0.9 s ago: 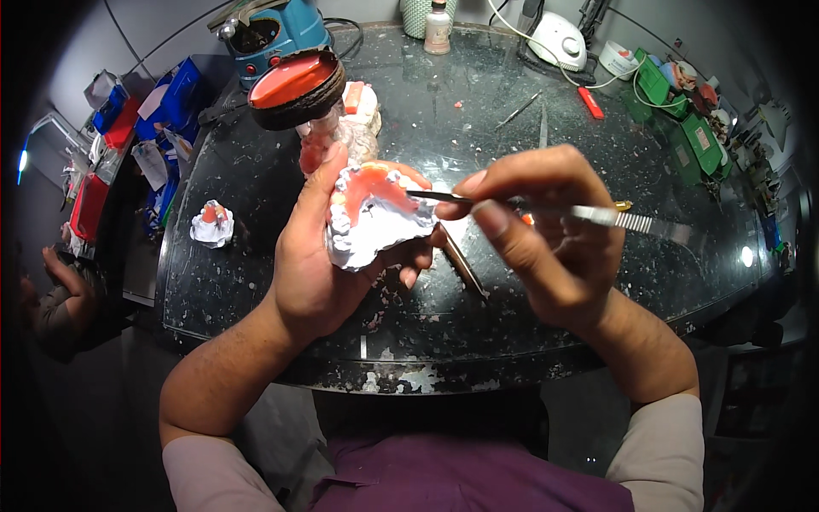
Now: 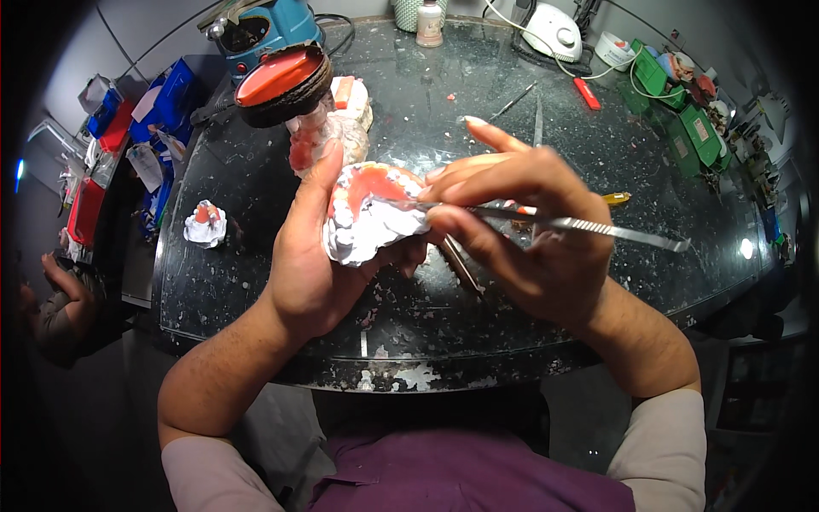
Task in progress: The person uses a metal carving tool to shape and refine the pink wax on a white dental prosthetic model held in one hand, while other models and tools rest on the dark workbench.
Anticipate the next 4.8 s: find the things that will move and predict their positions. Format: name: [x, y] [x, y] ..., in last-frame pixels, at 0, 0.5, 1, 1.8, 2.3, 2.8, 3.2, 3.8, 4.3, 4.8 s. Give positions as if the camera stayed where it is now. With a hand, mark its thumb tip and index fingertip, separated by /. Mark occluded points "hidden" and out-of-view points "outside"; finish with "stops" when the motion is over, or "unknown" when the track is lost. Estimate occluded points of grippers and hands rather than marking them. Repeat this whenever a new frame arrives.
white dental model with pink wax: [375, 211] [374, 204] [374, 209] [374, 213] [372, 216] [373, 220] [372, 222] [374, 227] [373, 233] [375, 225]
metal wax carving tool: [540, 220] [525, 258] [521, 273] [519, 285] [516, 289] [514, 292] [516, 294] [520, 276] [521, 273] [517, 270]
left hand: [323, 142]/[418, 171] [319, 140]/[408, 167] [319, 144]/[408, 171] [321, 145]/[409, 179] [320, 145]/[412, 182] [320, 146]/[413, 185] [325, 149]/[422, 199] [334, 152]/[433, 216] [344, 155]/[432, 226] [339, 151]/[425, 216]
right hand: [446, 220]/[451, 198] [434, 230]/[447, 213] [422, 236]/[440, 217] [420, 248]/[435, 222] [421, 251]/[435, 225] [416, 254]/[433, 229] [418, 255]/[427, 228] [429, 251]/[433, 231] [429, 253]/[436, 242] [428, 246]/[437, 233]

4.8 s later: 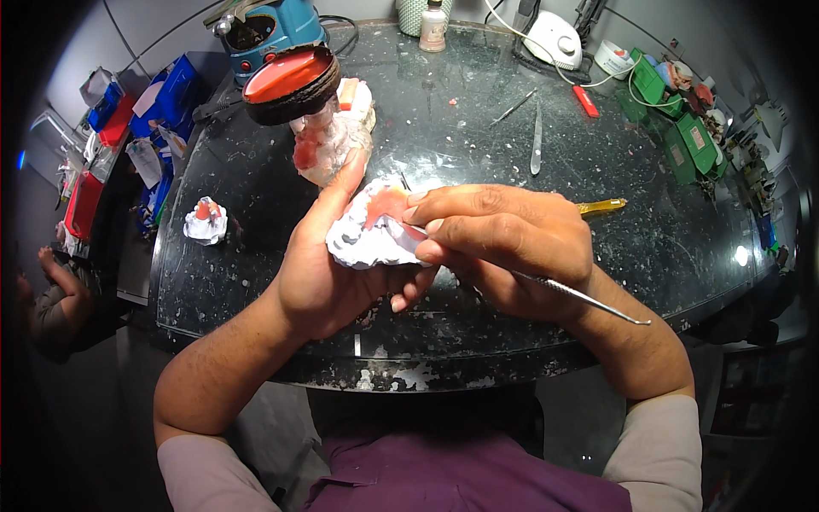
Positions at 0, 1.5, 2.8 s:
metal wax carving tool: [518, 273] [491, 199] [518, 226]
left hand: [342, 152]/[428, 218] [325, 147]/[411, 214] [343, 155]/[417, 225]
right hand: [430, 248]/[441, 234] [445, 207]/[434, 187] [437, 240]/[435, 221]

